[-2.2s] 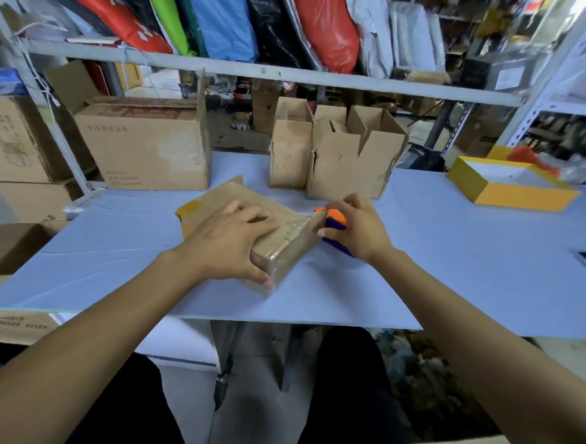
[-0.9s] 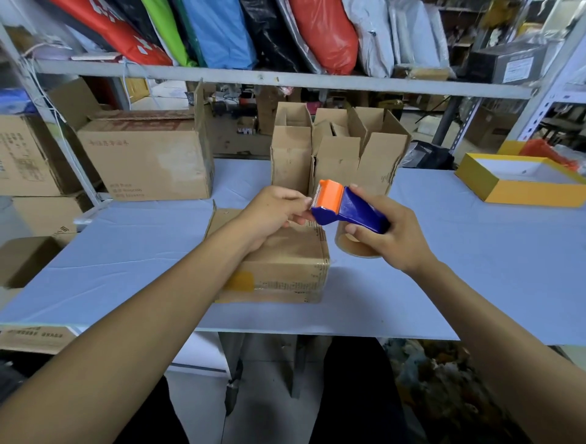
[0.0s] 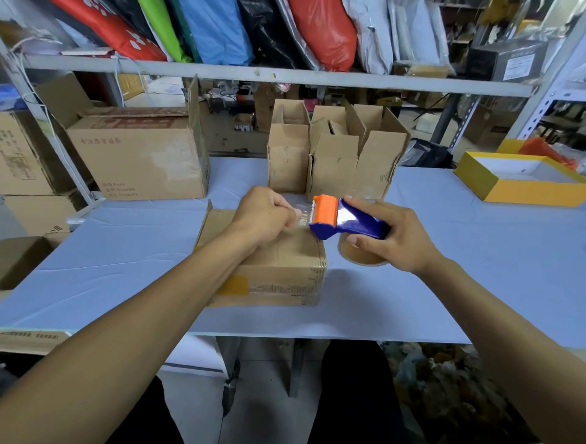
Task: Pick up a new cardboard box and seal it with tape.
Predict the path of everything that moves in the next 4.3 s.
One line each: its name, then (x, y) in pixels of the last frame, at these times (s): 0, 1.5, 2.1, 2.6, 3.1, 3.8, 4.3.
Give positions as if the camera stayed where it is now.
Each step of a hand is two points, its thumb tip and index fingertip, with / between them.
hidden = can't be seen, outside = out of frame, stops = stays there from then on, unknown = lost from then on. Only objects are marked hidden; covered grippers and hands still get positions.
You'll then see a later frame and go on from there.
orange and blue tape dispenser: (352, 225) (360, 242) (357, 241) (357, 242) (359, 242) (366, 258) (367, 230)
left hand: (295, 213)/(293, 222) (302, 217)/(312, 210) (309, 221)/(323, 213) (336, 247)/(325, 217) (335, 247)/(324, 214) (333, 248)/(325, 241) (329, 249)/(317, 246)
right hand: (352, 234)/(349, 196) (357, 241)/(349, 218) (356, 236)/(344, 220) (353, 238)/(346, 218) (356, 239)/(348, 217) (343, 246)/(336, 236) (369, 233)/(360, 207)

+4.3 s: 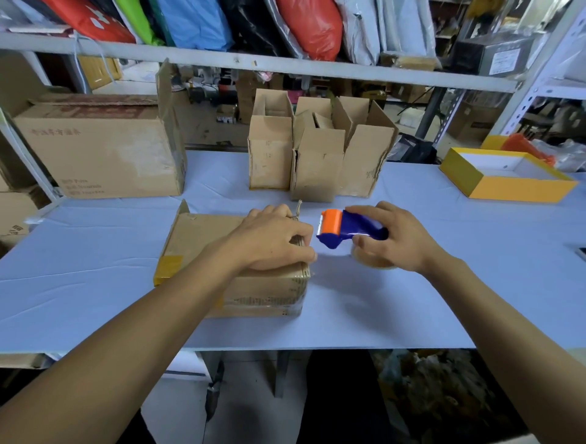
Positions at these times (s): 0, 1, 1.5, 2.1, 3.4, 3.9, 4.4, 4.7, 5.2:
small cardboard box with a yellow tape patch: (234, 264) (189, 258) (179, 250) (182, 248) (235, 254) (243, 254) stops
orange and blue tape dispenser: (355, 233) (344, 244) (344, 244) (344, 244) (345, 235) (354, 228) (337, 231) (340, 228) (355, 236)
left hand: (314, 254)/(302, 250) (206, 283)/(231, 242) (202, 271)/(201, 246) (202, 289)/(203, 245) (317, 287)/(296, 237) (304, 222)/(282, 243) (290, 208)/(298, 225) (294, 214)/(297, 225) (254, 226)/(261, 234)
right hand: (356, 236)/(348, 208) (246, 258)/(246, 250) (206, 263)/(230, 252) (208, 282)/(233, 252) (357, 256)/(339, 222) (355, 240)/(360, 200) (337, 242)/(341, 194) (344, 234)/(341, 195) (359, 237)/(351, 209)

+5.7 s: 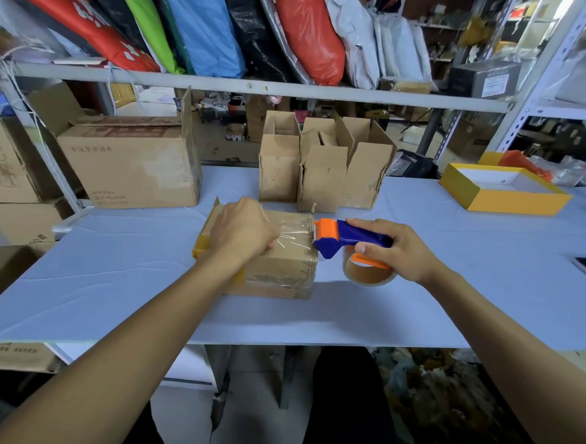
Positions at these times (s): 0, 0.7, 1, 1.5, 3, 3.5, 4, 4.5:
small cardboard box with a yellow tape patch: (258, 254) (261, 252) (257, 252) (257, 253) (256, 253) (253, 253) (199, 260) (182, 262)
orange and blue tape dispenser: (355, 245) (358, 246) (353, 252) (353, 252) (366, 262) (340, 244) (345, 248) (345, 248)
left hand: (262, 236)/(270, 243) (296, 244)/(311, 247) (302, 286)/(310, 228) (317, 264)/(317, 234) (323, 269)/(319, 249) (318, 274)/(314, 260) (237, 282)/(241, 250) (222, 285)/(207, 265)
right hand: (357, 243)/(348, 220) (359, 245)/(350, 224) (355, 248)/(348, 231) (346, 248)/(340, 230) (349, 259)/(341, 244) (343, 264)/(334, 237) (250, 266)/(244, 245) (225, 271)/(227, 251)

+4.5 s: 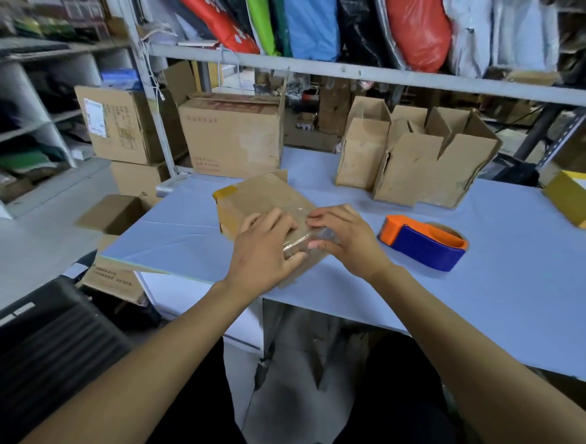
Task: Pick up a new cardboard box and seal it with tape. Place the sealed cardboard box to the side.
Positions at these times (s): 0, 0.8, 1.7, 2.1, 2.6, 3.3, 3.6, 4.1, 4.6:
small cardboard box with a yellow tape patch: (272, 224) (280, 226) (257, 182) (222, 166) (217, 166) (207, 169) stops
cardboard box with yellow-taped corners: (363, 146) (363, 146) (363, 146) (363, 146) (363, 146) (363, 146) (363, 146) (363, 142) (345, 165)
left hand: (304, 251)/(293, 231) (288, 208)/(281, 192) (232, 202)/(220, 148) (194, 186)/(179, 133) (192, 188)/(174, 140) (294, 208)/(285, 159) (350, 162)/(344, 111) (359, 128)/(360, 123) (339, 156)/(341, 154)
right hand: (308, 240)/(310, 223) (321, 227)/(316, 215) (296, 210)/(290, 164) (254, 195)/(245, 152) (247, 194)/(239, 154) (328, 195)/(343, 155) (379, 154)/(395, 116) (386, 132)/(384, 116) (360, 164)/(361, 164)

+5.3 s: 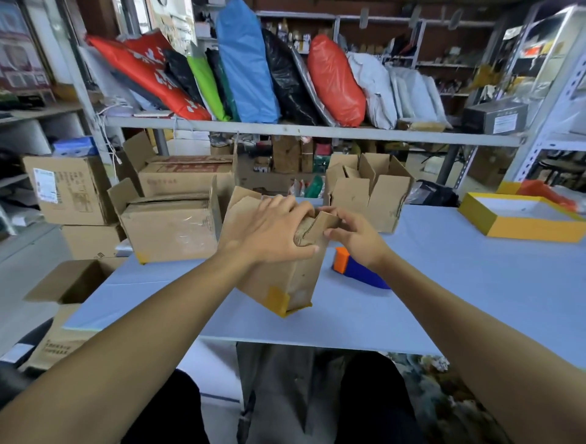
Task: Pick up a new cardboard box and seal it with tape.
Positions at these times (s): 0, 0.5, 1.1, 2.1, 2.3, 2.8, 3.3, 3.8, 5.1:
orange and blue tape dispenser: (362, 268) (362, 268) (362, 268) (366, 261) (359, 249) (345, 246) (340, 244) (344, 238) (359, 263)
cardboard box with yellow-taped corners: (275, 252) (278, 246) (268, 252) (266, 281) (265, 284) (266, 288) stops
left hand: (317, 247)/(306, 218) (333, 239)/(316, 210) (329, 243)/(315, 211) (333, 261)/(320, 236) (329, 258)/(312, 245) (307, 233)/(314, 224) (307, 236)/(312, 230) (313, 231)/(317, 234) (285, 246)/(280, 250)
right hand: (325, 230)/(316, 221) (319, 217)/(321, 222) (319, 234)/(315, 214) (369, 277)/(347, 258) (354, 271)/(351, 239) (343, 256)/(335, 226) (338, 259)/(332, 224) (340, 255)/(336, 219) (358, 272)/(344, 244)

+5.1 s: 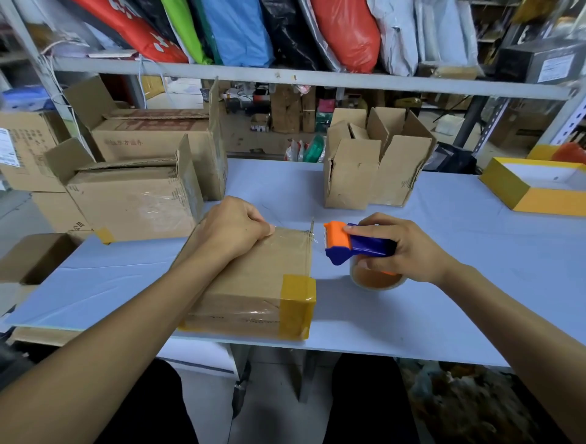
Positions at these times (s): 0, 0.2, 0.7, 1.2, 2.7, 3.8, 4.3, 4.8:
orange and blue tape dispenser: (364, 251) (357, 254) (352, 254) (351, 254) (362, 266) (377, 262) (355, 239) (358, 258)
left hand: (273, 227)/(266, 233) (275, 228)/(257, 223) (317, 247)/(314, 225) (316, 247)/(301, 244) (313, 246)/(317, 250) (323, 242)/(320, 257) (310, 216)/(323, 217) (270, 240)/(271, 240)
right hand: (362, 261)/(347, 227) (358, 263)/(340, 231) (353, 262)/(336, 233) (348, 259)/(338, 233) (348, 260)/(336, 241) (373, 258)/(362, 237) (354, 234)/(344, 206) (355, 258)/(344, 229)

